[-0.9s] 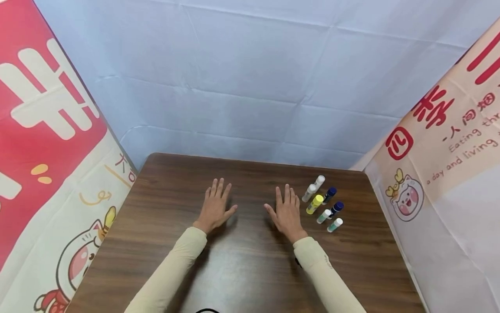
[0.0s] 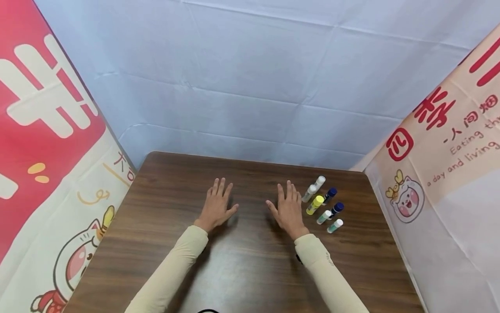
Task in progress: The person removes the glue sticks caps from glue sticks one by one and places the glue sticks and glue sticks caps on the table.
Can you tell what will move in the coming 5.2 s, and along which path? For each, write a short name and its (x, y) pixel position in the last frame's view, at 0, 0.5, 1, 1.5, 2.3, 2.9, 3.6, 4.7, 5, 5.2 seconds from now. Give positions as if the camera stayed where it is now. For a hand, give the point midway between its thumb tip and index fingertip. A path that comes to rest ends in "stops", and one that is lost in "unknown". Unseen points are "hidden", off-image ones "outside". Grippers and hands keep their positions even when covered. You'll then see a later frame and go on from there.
white glue stick: (308, 195) (308, 195) (308, 195) hidden hidden (291, 189) (269, 196) (260, 194) stops
clear cap: (312, 189) (312, 189) (312, 189) hidden hidden hidden (278, 192) (267, 188) stops
right hand: (279, 192) (281, 192) (285, 192) (303, 186) (313, 191) (302, 183) (284, 189) (270, 187) stops

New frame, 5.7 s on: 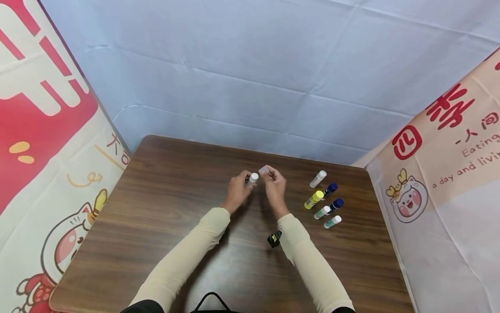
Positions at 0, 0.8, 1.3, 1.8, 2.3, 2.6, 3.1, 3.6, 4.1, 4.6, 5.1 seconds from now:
white glue stick: (252, 180) (239, 171) stops
left hand: (259, 180) (247, 173) stops
right hand: (270, 168) (269, 178) (267, 180) (265, 180) (265, 179) (265, 178) (265, 179) (266, 178) (272, 172) (304, 161) (324, 168)

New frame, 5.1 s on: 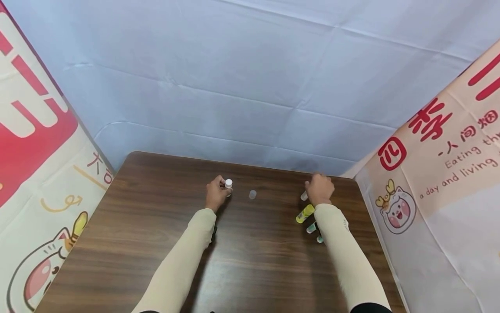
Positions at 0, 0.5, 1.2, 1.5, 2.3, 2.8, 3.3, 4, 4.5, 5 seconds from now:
white glue stick: (305, 195) (305, 195) (286, 182) (269, 187) (251, 199) (249, 200) (246, 204) (238, 204) (237, 204) (229, 199)
clear cap: hidden hidden (296, 178) (279, 182) (263, 194) (260, 195) (257, 198) (248, 199) (247, 199) (254, 193)
left hand: (235, 188) (235, 188) (235, 188) (235, 188) (235, 188) (235, 186) (230, 192) (246, 205) (245, 204) (236, 199)
right hand: (315, 180) (316, 186) (298, 176) (284, 181) (268, 192) (265, 194) (261, 196) (251, 199) (249, 198) (257, 192)

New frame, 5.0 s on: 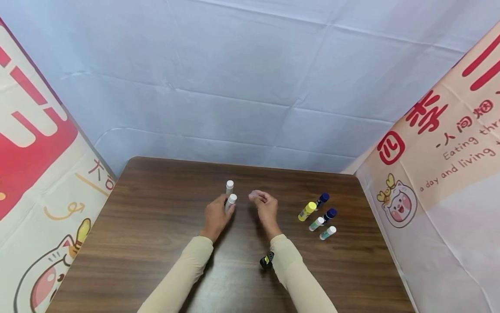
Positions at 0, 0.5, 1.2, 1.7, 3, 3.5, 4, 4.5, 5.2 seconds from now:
white glue stick: (230, 202) (221, 195) (214, 189) (213, 188) (212, 187) (214, 183) stops
clear cap: (255, 195) (263, 195) stops
left hand: (238, 201) (227, 195) (222, 189) stops
right hand: (258, 193) (268, 193) (272, 193) (270, 193) (269, 194) (272, 194) (286, 198) (315, 203) (311, 204)

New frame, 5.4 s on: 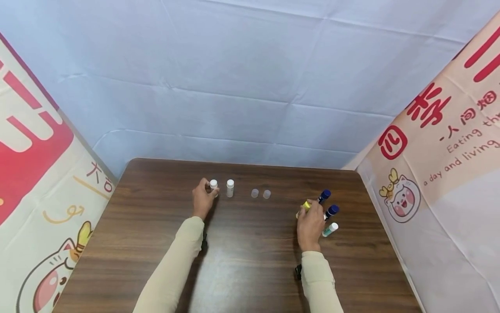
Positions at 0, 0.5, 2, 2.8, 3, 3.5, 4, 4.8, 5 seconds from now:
yellow glue stick: (301, 212) (287, 211) (247, 209) (241, 206) (234, 204) (229, 201) stops
yellow cap: (306, 205) (296, 204) (256, 202) (252, 198) (260, 195) (264, 201) (260, 201) (256, 203) (256, 203)
left hand: (220, 189) (221, 188) (256, 207) (250, 206) (243, 203) (238, 201) stops
right hand: (311, 204) (300, 202) (260, 199) (257, 196) (265, 193) (269, 198) (265, 199) (260, 201) (260, 203)

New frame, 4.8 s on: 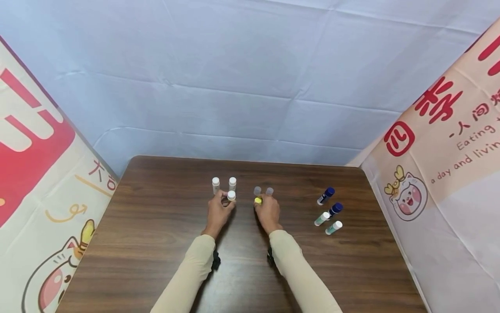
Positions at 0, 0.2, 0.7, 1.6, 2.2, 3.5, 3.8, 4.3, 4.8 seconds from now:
right hand: (262, 199) (262, 200) (261, 202) (261, 202) (261, 203) (310, 208) (334, 216) (344, 222) (341, 223)

